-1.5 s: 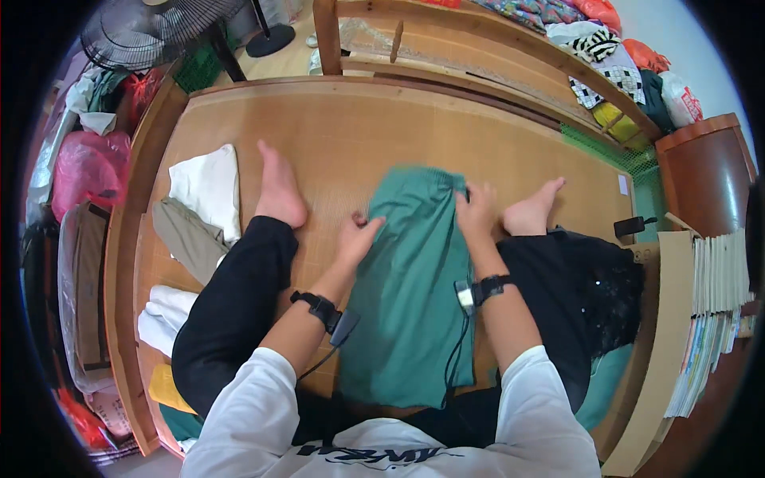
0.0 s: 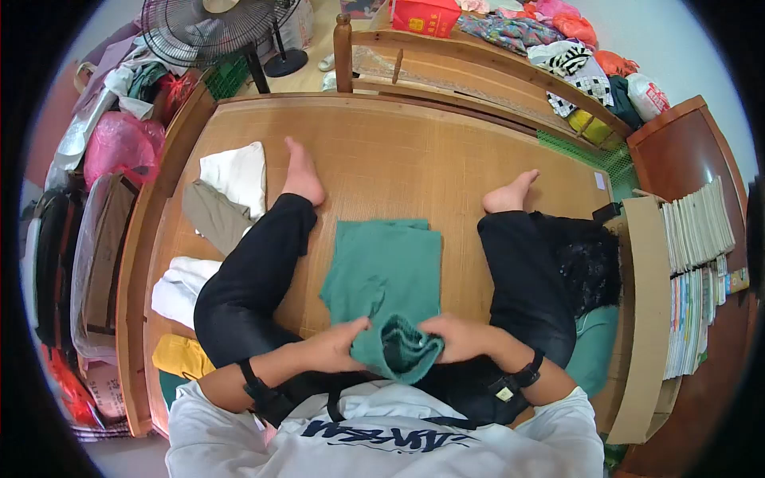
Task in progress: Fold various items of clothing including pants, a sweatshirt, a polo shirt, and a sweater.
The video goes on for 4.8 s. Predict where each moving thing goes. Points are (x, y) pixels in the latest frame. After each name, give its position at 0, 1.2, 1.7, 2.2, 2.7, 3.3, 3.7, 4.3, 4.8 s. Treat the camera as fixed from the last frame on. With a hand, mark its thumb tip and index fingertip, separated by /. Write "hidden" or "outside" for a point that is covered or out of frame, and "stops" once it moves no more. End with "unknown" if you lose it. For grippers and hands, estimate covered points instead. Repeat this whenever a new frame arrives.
light green pants: (386, 293) (385, 279) (380, 268) (382, 268) (452, 243) (404, 301) (405, 296) (400, 293) (385, 288)
left hand: (365, 364)/(370, 336) (372, 269)/(359, 247) (347, 246)/(323, 236) (351, 248)/(333, 239) (351, 232)/(341, 230) (361, 298)/(347, 294) (353, 293)/(341, 284) (358, 305)/(345, 299) (372, 298)/(372, 296)
right hand: (426, 359)/(419, 344) (412, 263)/(423, 253) (403, 241)/(428, 226) (403, 251)/(414, 242) (405, 291)/(410, 242) (410, 258)/(407, 235) (417, 232)/(420, 226) (423, 232)/(436, 217) (412, 282)/(416, 278)

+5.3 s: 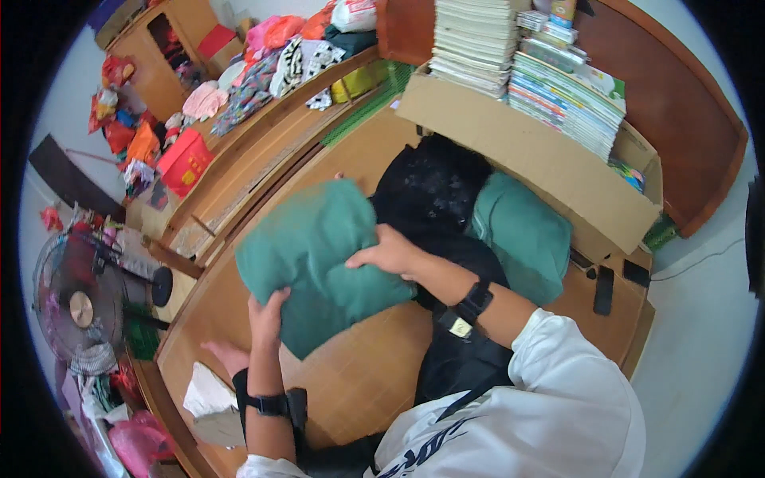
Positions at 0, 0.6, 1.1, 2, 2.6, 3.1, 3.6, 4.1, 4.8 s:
light green pants: (320, 263) (415, 182) (414, 198) (422, 181) (425, 189) (417, 188) stops
left hand: (284, 290)/(279, 277) (438, 238)/(421, 204) (458, 249)/(445, 229) (408, 211)/(402, 218) (381, 225)/(362, 221) (250, 390)/(248, 377) (298, 441)/(289, 434) (290, 468)/(290, 468) outside
right hand: (351, 265)/(346, 243) (448, 191)/(458, 172) (408, 181)/(400, 160) (449, 142)/(453, 121) (447, 169)/(438, 158) (469, 185)/(491, 162) (480, 198)/(485, 168) (395, 273)/(382, 254) (334, 323)/(315, 302)

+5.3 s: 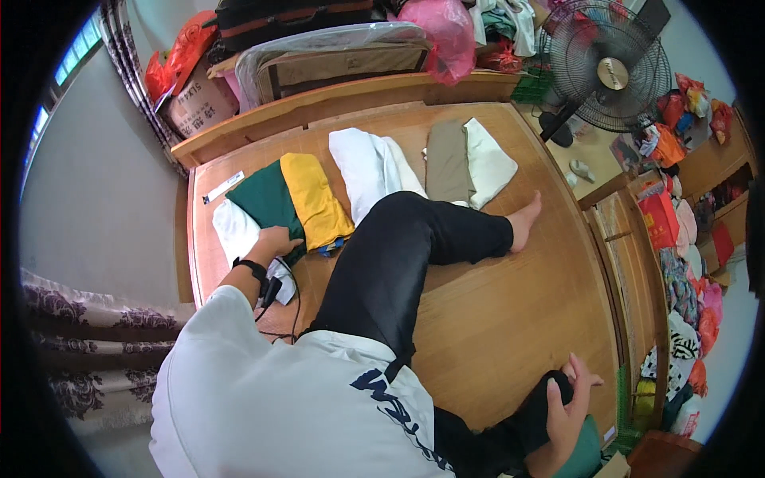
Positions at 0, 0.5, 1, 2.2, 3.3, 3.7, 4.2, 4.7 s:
dark green lettered sweatshirt: (270, 203) (290, 138) (586, 353) (504, 347) (546, 373) (576, 379) (577, 388) (580, 388)
left hand: (304, 242)/(283, 242) (262, 80)/(276, 88) (563, 257)/(527, 290) (464, 388)/(466, 374) (479, 275)/(486, 275) (523, 211)/(540, 200) (530, 169)/(535, 159) (557, 207)/(572, 183)
right hand: (557, 385)/(573, 359) (563, 380)/(579, 355) (550, 374)/(596, 347) (501, 354)/(518, 340) (585, 384)/(585, 372) (596, 398)/(601, 389) (600, 412)/(611, 404) (606, 406)/(613, 400)

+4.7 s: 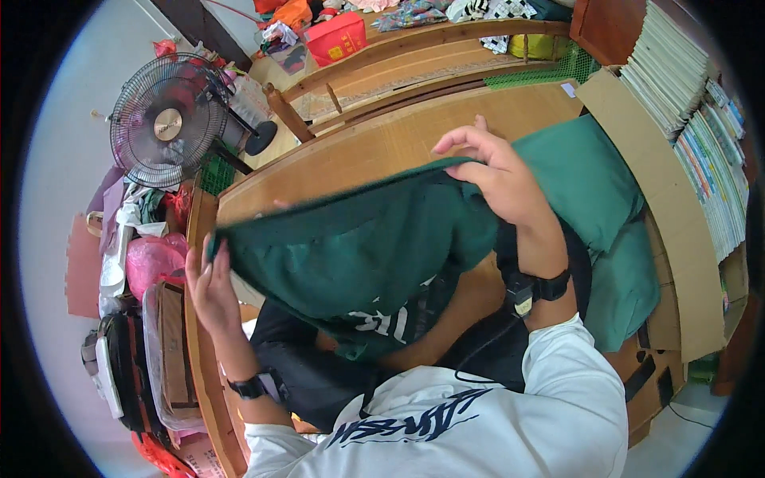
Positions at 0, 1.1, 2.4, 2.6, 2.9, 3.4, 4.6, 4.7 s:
dark green lettered sweatshirt: (365, 257) (399, 270) (334, 269) (393, 271) (384, 280) (317, 306) (310, 315) (309, 314)
left hand: (208, 270)/(195, 248) (397, 263)/(388, 227) (248, 267)/(242, 223) (390, 265)/(356, 229) (407, 262)/(392, 231) (164, 304)/(203, 271) (193, 305)/(214, 278) (193, 306)/(210, 277)
right hand: (452, 168)/(444, 156) (397, 254)/(375, 206) (414, 200)/(409, 196) (426, 194)/(414, 189) (410, 226)/(377, 209) (386, 239)/(378, 229) (363, 325)/(346, 297) (365, 331)/(351, 302)

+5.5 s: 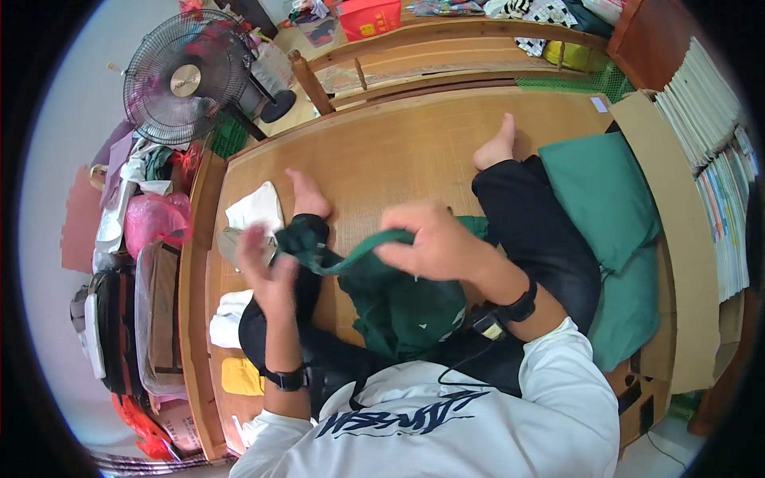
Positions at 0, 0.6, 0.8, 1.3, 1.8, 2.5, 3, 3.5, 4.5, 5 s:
dark green lettered sweatshirt: (394, 293) (366, 290) (345, 281) (268, 278) (324, 320) (421, 270) (415, 178) (408, 176) (409, 180) (413, 225)
left hand: (288, 253)/(257, 231) (269, 272)/(273, 260) (231, 272)/(233, 260) (116, 235)/(105, 220) (168, 217)/(165, 219) (332, 249)/(329, 257) (366, 231)/(356, 208) (285, 209)/(281, 203) (368, 221)/(371, 217) (367, 331)/(369, 330)
right hand: (384, 250)/(394, 246) (409, 252)/(410, 238) (402, 226)/(402, 223) (555, 62)/(529, 1) (578, 94)/(581, 100) (505, 221)/(512, 227) (509, 192)/(510, 166) (549, 171)/(547, 170) (463, 207)/(458, 205) (480, 318)/(470, 316)

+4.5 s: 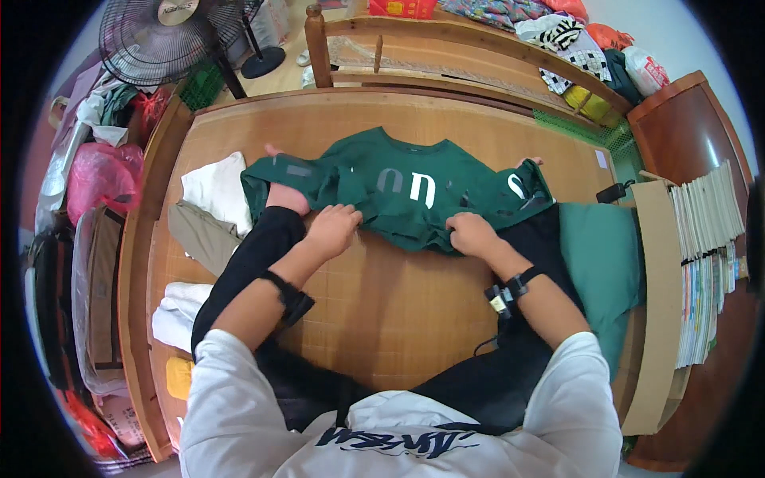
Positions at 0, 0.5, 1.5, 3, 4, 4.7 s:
dark green lettered sweatshirt: (406, 191) (400, 241) (395, 244) (404, 255) stops
left hand: (352, 228)/(356, 224) (336, 349)/(337, 347) (271, 165)/(274, 177) (403, 285)/(408, 257) (304, 320)/(294, 292) (335, 323)/(324, 302)
right hand: (457, 233)/(450, 229) (456, 349)/(444, 343) (452, 346)/(443, 353) (431, 328)/(431, 332) (470, 252)/(479, 248) (523, 200)/(544, 203)

